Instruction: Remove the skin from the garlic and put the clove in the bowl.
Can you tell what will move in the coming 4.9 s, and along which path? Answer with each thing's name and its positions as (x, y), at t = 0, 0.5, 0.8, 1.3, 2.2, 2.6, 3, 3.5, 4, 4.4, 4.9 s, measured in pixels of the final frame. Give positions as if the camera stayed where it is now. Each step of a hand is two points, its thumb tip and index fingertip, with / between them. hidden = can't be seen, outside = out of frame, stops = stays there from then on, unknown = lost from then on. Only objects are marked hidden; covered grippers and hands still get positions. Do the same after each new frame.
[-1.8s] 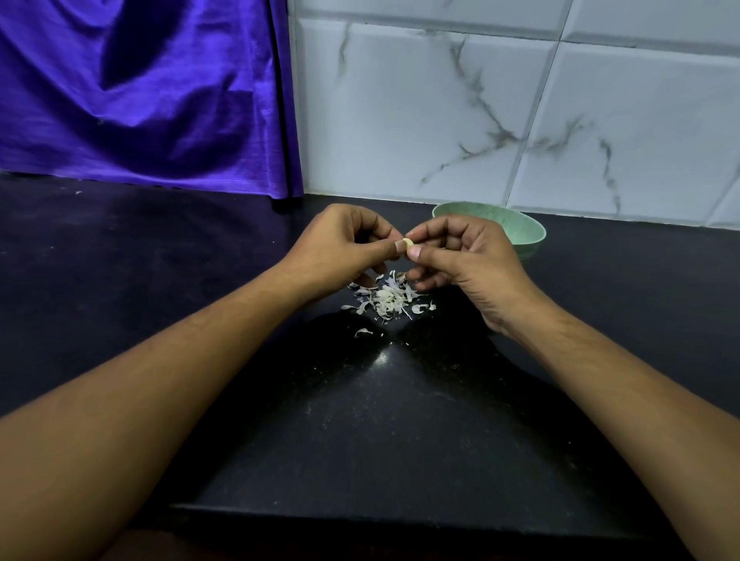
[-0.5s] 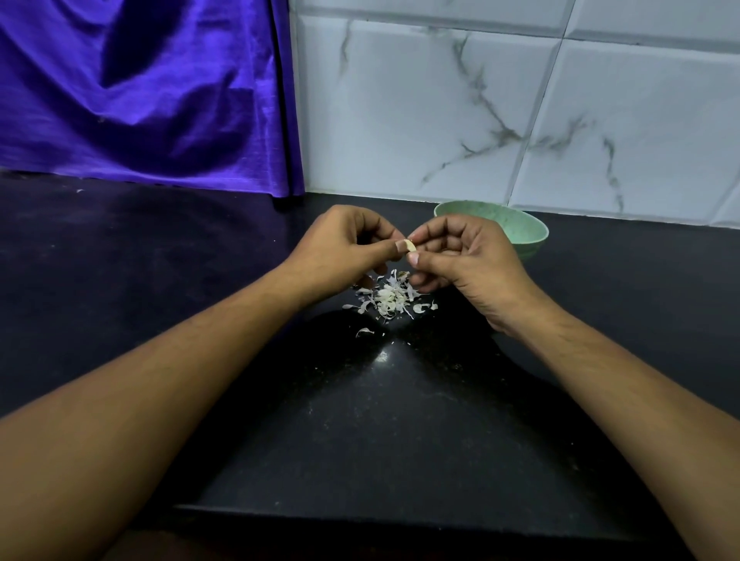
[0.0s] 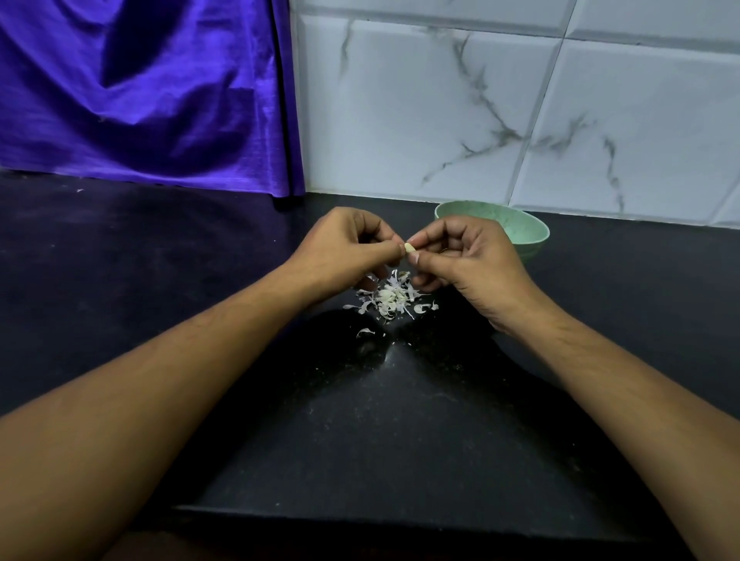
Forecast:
small garlic clove: (409, 249) (408, 251) (406, 253) (411, 241) (421, 230) (422, 231) (421, 231) (422, 231) (416, 234) (412, 243) (410, 239)
left hand: (398, 251)/(399, 258) (406, 244)/(393, 253) (405, 242)/(393, 259) (390, 254)/(391, 261) (397, 236)/(388, 237) (391, 238)/(397, 232) (389, 242)/(398, 229) (395, 230)/(401, 233) (403, 229)/(395, 242) (405, 241)/(400, 242) (400, 242)/(398, 245)
right hand: (410, 258)/(412, 249) (406, 261)/(407, 255) (408, 259)/(409, 255) (413, 248)/(413, 245) (424, 234)/(425, 232) (424, 234)/(424, 233) (423, 235)/(423, 235) (424, 234)/(424, 233) (419, 239)/(417, 236) (412, 252)/(414, 243) (412, 249)/(411, 241)

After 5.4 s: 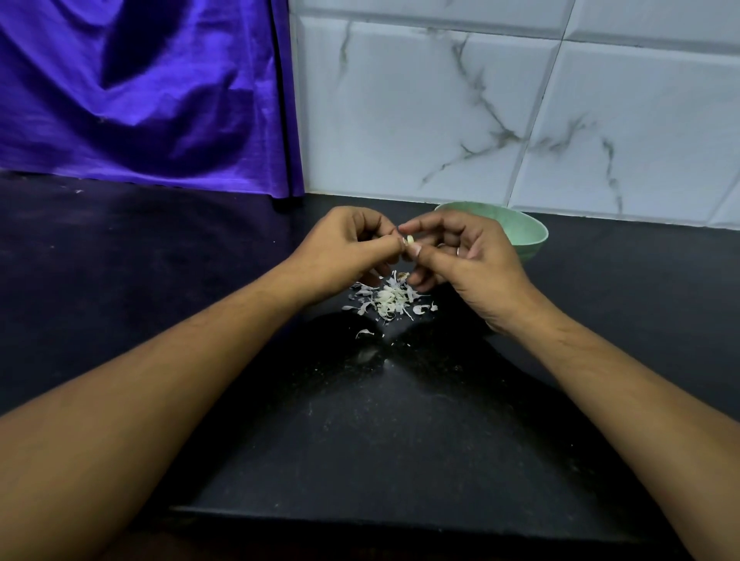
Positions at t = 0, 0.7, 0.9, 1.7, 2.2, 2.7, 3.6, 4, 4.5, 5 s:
small garlic clove: (409, 239) (432, 222) (444, 211) hidden hidden hidden hidden hidden hidden hidden
small garlic clove: hidden hidden hidden hidden hidden hidden (393, 276) (402, 265) (406, 266) (408, 259)
left hand: (405, 245)/(394, 254) (395, 243)/(390, 243) (391, 252)/(378, 245) (391, 251)/(387, 251) (387, 263)/(365, 264) (389, 298)/(392, 287) (386, 280)/(389, 274) (403, 264)/(397, 261) (404, 261)/(399, 265) (398, 259)/(395, 266)
right hand: (409, 249)/(404, 231) (436, 224)/(441, 217) (449, 215)/(452, 212) (517, 199)/(506, 192) (401, 291)/(400, 279) (410, 311)/(409, 292) (397, 298)/(400, 281) (402, 276)/(406, 263) (407, 266)/(405, 260) (409, 262)/(405, 253)

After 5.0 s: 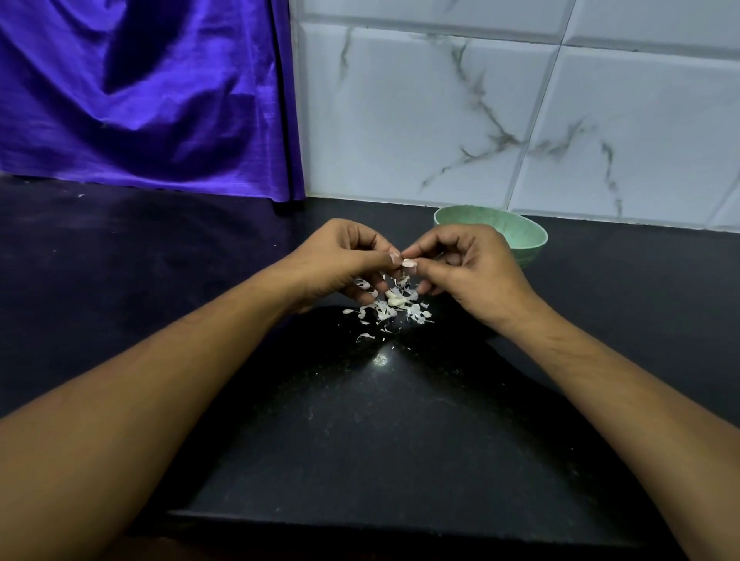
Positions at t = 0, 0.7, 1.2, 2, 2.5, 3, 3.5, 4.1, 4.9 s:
small garlic clove: (408, 263) (408, 251) (409, 245) (411, 245) (413, 248) (409, 244) (417, 239) (406, 252) (407, 250)
left hand: (399, 262)/(395, 270) (402, 254)/(401, 262) (404, 248)/(405, 256) (404, 246)/(401, 253) (406, 252)/(405, 255) (403, 255)/(403, 260) (400, 248)/(388, 254) (400, 252)/(398, 255) (403, 252)/(402, 256)
right hand: (410, 266)/(406, 257) (413, 257)/(412, 251) (410, 256)/(413, 247) (414, 254)/(415, 245) (413, 257)/(417, 249) (410, 252)/(413, 245) (417, 250)/(427, 238) (410, 263)/(410, 253) (413, 254)/(416, 253)

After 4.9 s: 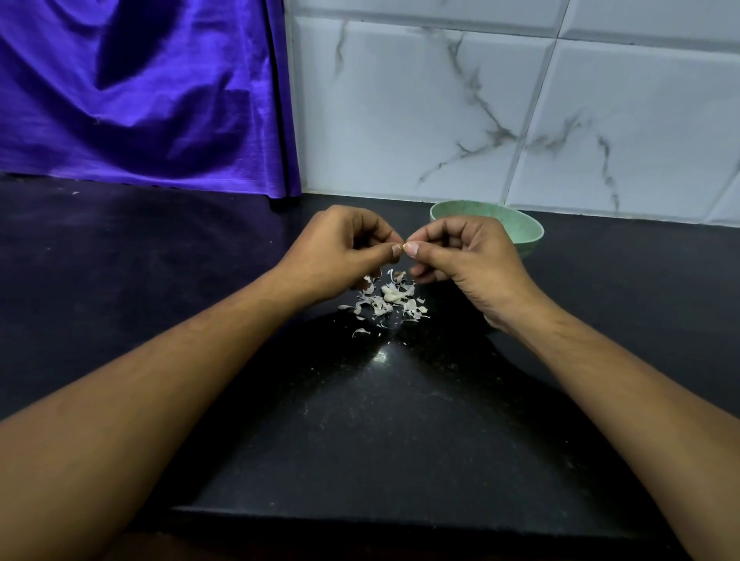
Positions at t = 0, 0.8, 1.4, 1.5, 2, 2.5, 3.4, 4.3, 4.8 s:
small garlic clove: (402, 245) (402, 241) (400, 236) (399, 235) (408, 232) (432, 210) (423, 219) (416, 230) (412, 233)
left hand: (398, 248)/(397, 252) (398, 247)/(394, 255) (393, 242)/(396, 248) (393, 243)/(395, 248) (396, 244)/(396, 250) (379, 228)/(382, 240) (400, 240)/(387, 257) (394, 241)/(391, 250) (393, 247)/(391, 246)
right hand: (408, 249)/(411, 248) (408, 243)/(409, 244) (409, 239)/(401, 241) (407, 243)/(399, 245) (417, 230)/(405, 230) (439, 212)/(422, 212) (428, 224)/(419, 217) (419, 234)/(421, 227) (417, 238)/(420, 230)

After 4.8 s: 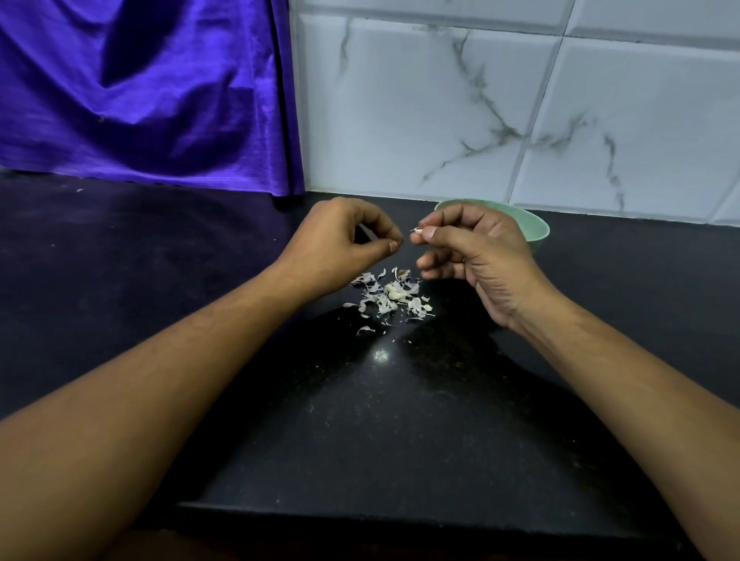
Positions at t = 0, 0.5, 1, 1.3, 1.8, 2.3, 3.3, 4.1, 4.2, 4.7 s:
small garlic clove: (417, 230) (411, 234) (413, 233) (407, 234) (407, 230) (406, 227) (408, 241) (408, 245) (407, 243) (409, 238)
left hand: (398, 245)/(396, 243) (408, 240)/(398, 241) (413, 234)/(408, 237) (410, 236)/(406, 240) (407, 232)/(405, 238) (404, 228)/(401, 233) (405, 240)/(403, 240) (402, 246)/(398, 251) (406, 245)/(396, 252) (404, 241)/(410, 249)
right hand: (422, 235)/(425, 228) (417, 237)/(415, 232) (417, 242)/(411, 233) (413, 242)/(410, 237) (411, 238)/(408, 233) (411, 238)/(410, 235) (416, 242)/(412, 244) (415, 248)/(409, 248) (415, 245)/(409, 247) (409, 245)/(411, 234)

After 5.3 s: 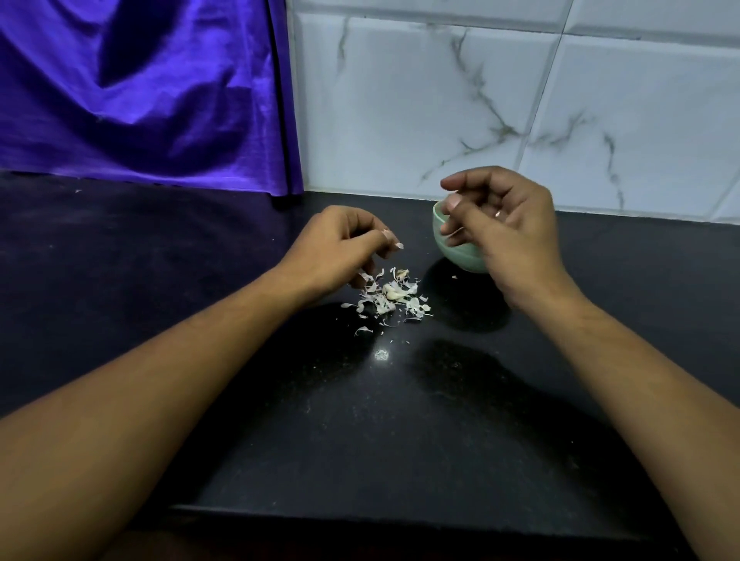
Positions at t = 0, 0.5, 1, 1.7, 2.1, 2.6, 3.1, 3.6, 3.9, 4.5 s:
small garlic clove: (346, 305) (346, 305) (346, 305) (344, 306) (371, 277) (403, 241) stops
left hand: (387, 237)/(393, 250) (388, 251)/(374, 247) (367, 209)/(357, 243) (361, 227)/(355, 227) (360, 223)/(352, 226) (399, 245)/(391, 254) (397, 248)/(390, 248) (396, 249)/(396, 252) stops
right hand: (452, 202)/(448, 189) (506, 197)/(497, 197) (405, 256)/(405, 247) (341, 306)/(336, 304) (351, 294)/(349, 297) (407, 245)/(405, 238) (402, 249)/(400, 240) stops

